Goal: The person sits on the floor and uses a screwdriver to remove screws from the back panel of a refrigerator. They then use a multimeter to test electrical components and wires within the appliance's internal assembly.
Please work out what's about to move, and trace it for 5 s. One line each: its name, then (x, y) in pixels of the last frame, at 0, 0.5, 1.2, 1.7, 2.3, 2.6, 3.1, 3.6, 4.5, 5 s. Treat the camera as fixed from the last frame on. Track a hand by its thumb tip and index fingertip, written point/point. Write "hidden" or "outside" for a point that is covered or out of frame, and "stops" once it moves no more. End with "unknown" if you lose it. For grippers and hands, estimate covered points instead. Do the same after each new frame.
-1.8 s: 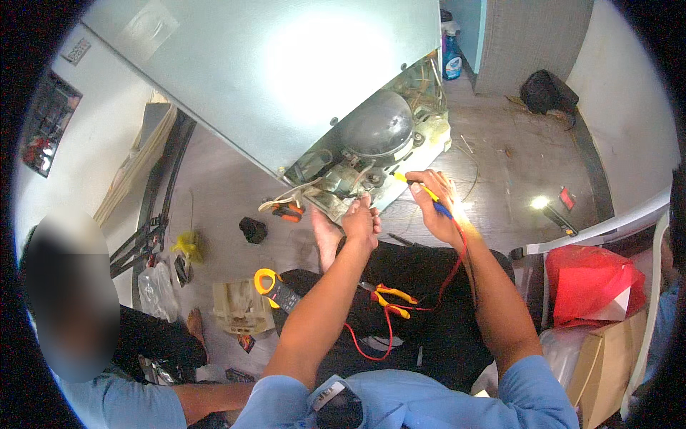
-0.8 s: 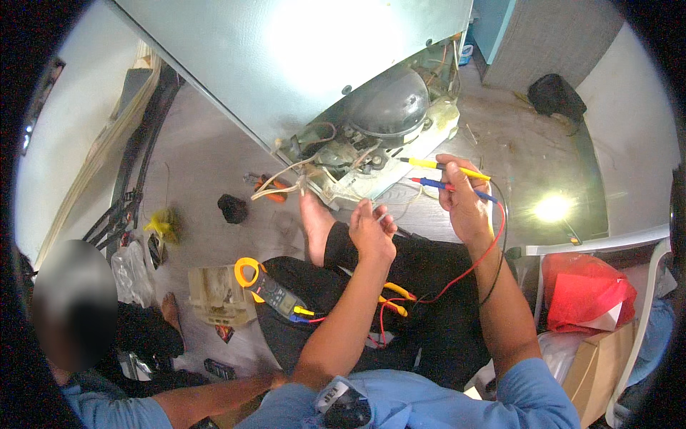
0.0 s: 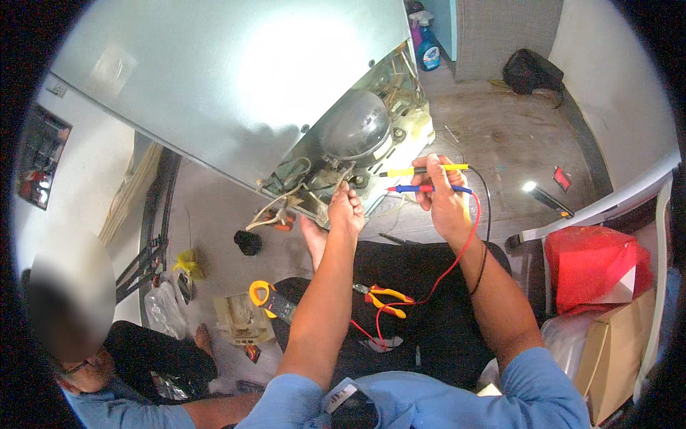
pair of yellow and blue multimeter probes: (427, 179) (412, 194) (422, 196) (416, 200) (414, 205) (417, 204) (425, 194) (423, 203) stops
small black overload protector on black wire: hidden (365, 227) (363, 204) (363, 205) (365, 205) (366, 205) (376, 204) (377, 218) (378, 218) (376, 212)
left hand: (343, 183)/(344, 186) (358, 224)/(329, 209) (347, 198)/(362, 206) (349, 199)/(361, 204) (350, 201)/(361, 205) (350, 201)/(362, 204) (361, 210)/(371, 207) (366, 223)/(374, 224) (367, 222)/(377, 222) (364, 217)/(372, 219)
right hand: (432, 157)/(415, 165) (399, 181)/(393, 182) (401, 188)/(400, 188) (393, 193)/(391, 194) (390, 201)/(388, 200) (393, 200)/(391, 200) (414, 177)/(404, 188) (411, 184)/(411, 194) (414, 182)/(412, 192) (419, 184)/(414, 187)

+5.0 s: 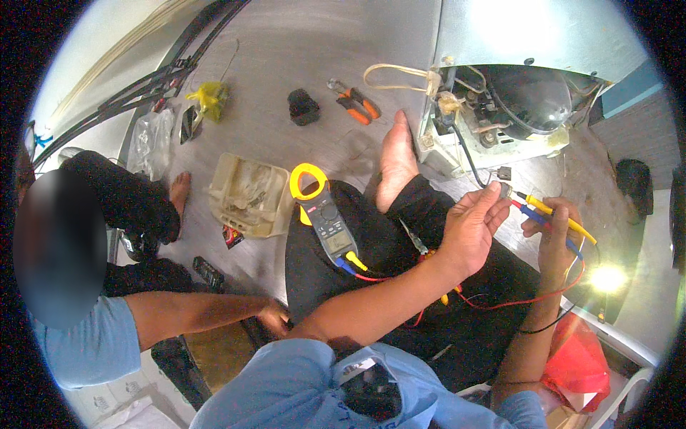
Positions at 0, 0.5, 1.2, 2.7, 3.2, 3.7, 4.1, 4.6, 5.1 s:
pair of yellow and blue multimeter probes: (551, 220) (570, 233) (582, 238) (578, 252) (577, 250) (573, 241) (569, 239) (569, 234) (565, 226)
small black overload protector on black wire: (504, 191) (495, 192) (502, 202) (520, 193) (521, 195) (523, 194) (517, 195) stops
left hand: (490, 185)/(492, 192) (479, 184)/(490, 190) (497, 208)/(493, 185) (506, 199)/(509, 179) (509, 200)/(510, 183) (510, 202)/(509, 184) (508, 203)/(505, 185) stops
right hand: (563, 206)/(547, 199) (564, 211)/(559, 204) (582, 208)/(574, 203) (574, 225)/(565, 219) (568, 222)/(562, 219) (569, 213)/(560, 212) (555, 209)/(550, 209) (558, 204)/(552, 206) (556, 200)/(549, 208)

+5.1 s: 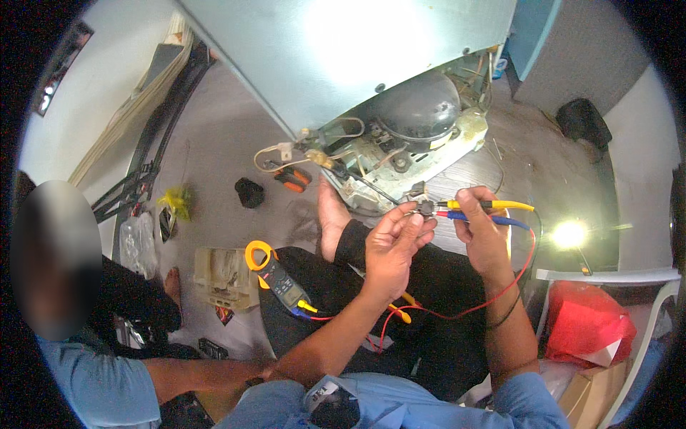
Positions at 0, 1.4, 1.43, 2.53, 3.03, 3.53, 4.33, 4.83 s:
small black overload protector on black wire: (426, 208) (415, 220) (418, 220) (433, 201) (440, 202) (442, 202) (449, 201) (436, 208)
left hand: (417, 219)/(415, 204) (410, 214)/(415, 204) (409, 214)/(413, 204) (375, 236)/(361, 220) (357, 211)/(354, 211) (382, 217)/(378, 214) (223, 218)/(214, 210) (411, 205)/(409, 168)
right hand: (463, 193)/(462, 203) (464, 194)/(457, 208) (463, 194)/(456, 208) (473, 179)/(466, 187) (470, 179)/(457, 190) (468, 179)/(457, 189) (470, 180)/(455, 191) (458, 182)/(446, 196)

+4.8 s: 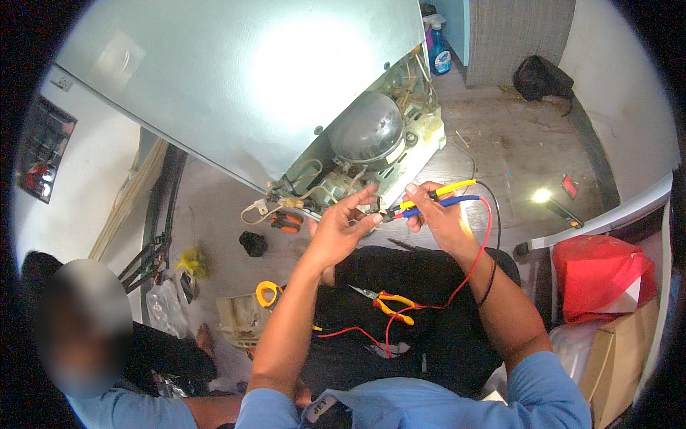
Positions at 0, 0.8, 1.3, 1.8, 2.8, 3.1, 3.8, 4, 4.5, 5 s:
pair of yellow and blue multimeter probes: (434, 199) (444, 199) (451, 207) (460, 196) (446, 207) (433, 221) stops
white and black starter relay: hidden (350, 198) (362, 209) (374, 225) (357, 211) (362, 213) (366, 215) stops
left hand: (378, 219)/(370, 187) (341, 200)/(350, 186) (358, 219)/(356, 197) (384, 235)/(374, 197) (339, 207)/(352, 199) (342, 211)/(355, 202) (346, 213)/(358, 206) (347, 213)/(359, 206) (350, 214)/(355, 198) (352, 214)/(355, 199)
right hand: (410, 186)/(408, 202) (421, 182)/(411, 196) (422, 187)/(415, 190) (440, 172)/(427, 181) (420, 196)/(410, 191) (406, 214)/(399, 207) stops

